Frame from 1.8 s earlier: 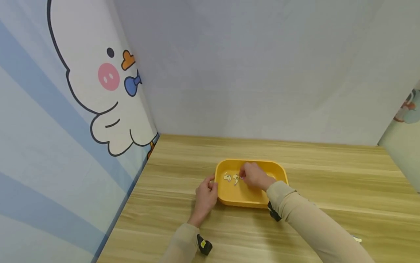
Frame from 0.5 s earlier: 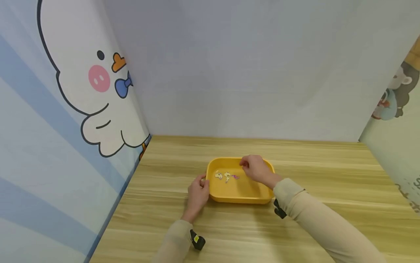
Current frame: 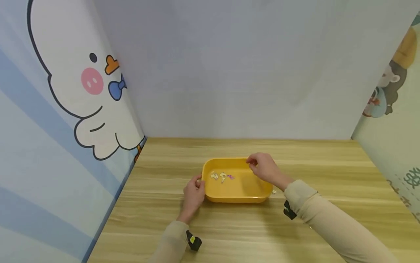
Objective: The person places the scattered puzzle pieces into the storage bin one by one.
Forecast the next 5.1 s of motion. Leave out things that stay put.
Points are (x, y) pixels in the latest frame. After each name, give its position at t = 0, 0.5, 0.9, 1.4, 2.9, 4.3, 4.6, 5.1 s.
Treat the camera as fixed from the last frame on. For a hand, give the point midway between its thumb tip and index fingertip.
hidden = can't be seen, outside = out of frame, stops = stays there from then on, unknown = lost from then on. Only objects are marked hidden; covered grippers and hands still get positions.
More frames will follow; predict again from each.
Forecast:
small white puzzle piece: (274, 192) (274, 192) (274, 192) hidden hidden (277, 173) (271, 170) (260, 169)
right hand: (244, 162) (258, 162) (268, 168) (269, 184) (263, 186) (270, 169) (265, 166) (255, 165)

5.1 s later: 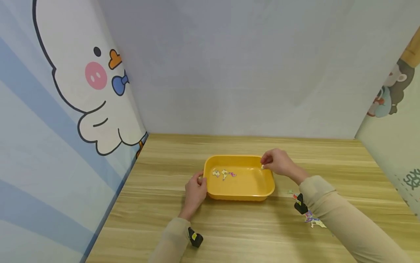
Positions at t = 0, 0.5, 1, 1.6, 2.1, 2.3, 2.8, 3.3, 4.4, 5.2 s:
small white puzzle piece: (262, 167) (256, 168) (250, 170) (244, 172) (241, 173) stops
right hand: (257, 163) (251, 164) (245, 165) (240, 166) (236, 168) (236, 168) (236, 169) (234, 170) (235, 170) (248, 168)

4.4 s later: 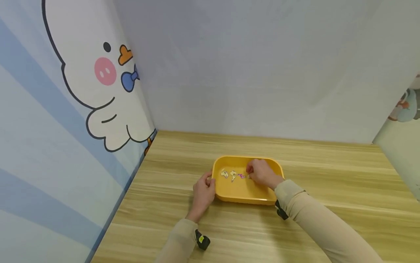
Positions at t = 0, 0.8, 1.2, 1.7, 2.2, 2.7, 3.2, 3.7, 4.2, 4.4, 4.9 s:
small green puzzle piece: hidden hidden (303, 199) (303, 199) (303, 199) (304, 199) (303, 198) (302, 198) (301, 192) (301, 188) (298, 183)
right hand: (244, 171) (259, 170) (270, 167) (285, 175) (294, 184) (296, 195) (296, 195) (295, 194) (294, 187) (292, 183) (290, 179)

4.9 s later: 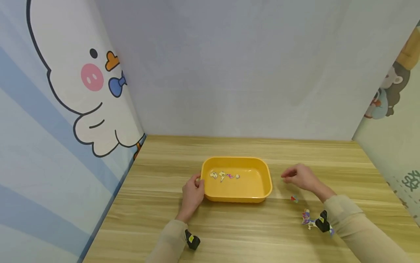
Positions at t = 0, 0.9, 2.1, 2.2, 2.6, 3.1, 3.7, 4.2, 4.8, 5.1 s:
small green puzzle piece: (283, 179) (265, 169) (249, 173) (248, 173) (244, 175) stops
right hand: (276, 176) (260, 166) (244, 170) (243, 170) (240, 171) stops

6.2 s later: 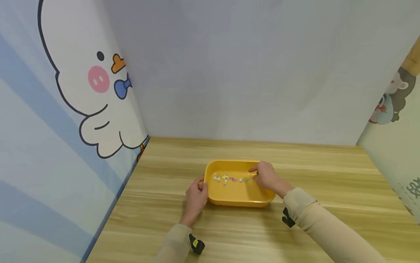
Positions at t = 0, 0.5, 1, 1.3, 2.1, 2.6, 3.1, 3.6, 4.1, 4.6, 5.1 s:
red and blue puzzle piece: hidden (298, 204) (298, 204) (298, 204) (297, 203) (296, 203) (297, 201) (297, 193) (292, 182) (286, 177) (277, 175)
right hand: (248, 171) (267, 167) (277, 180) (282, 185) (290, 200) (289, 200) (290, 196) (290, 188) (284, 178) (278, 174) (270, 169)

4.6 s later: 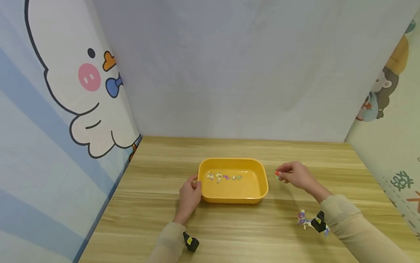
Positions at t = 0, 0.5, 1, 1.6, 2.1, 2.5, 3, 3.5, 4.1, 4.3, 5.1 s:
red and blue puzzle piece: (278, 174) (270, 172) (259, 169) (251, 172) (247, 173) (245, 175) stops
right hand: (271, 170) (263, 166) (252, 167) (246, 168) (242, 169) (242, 173) (244, 173) (242, 174) (243, 174) (244, 173) (247, 163)

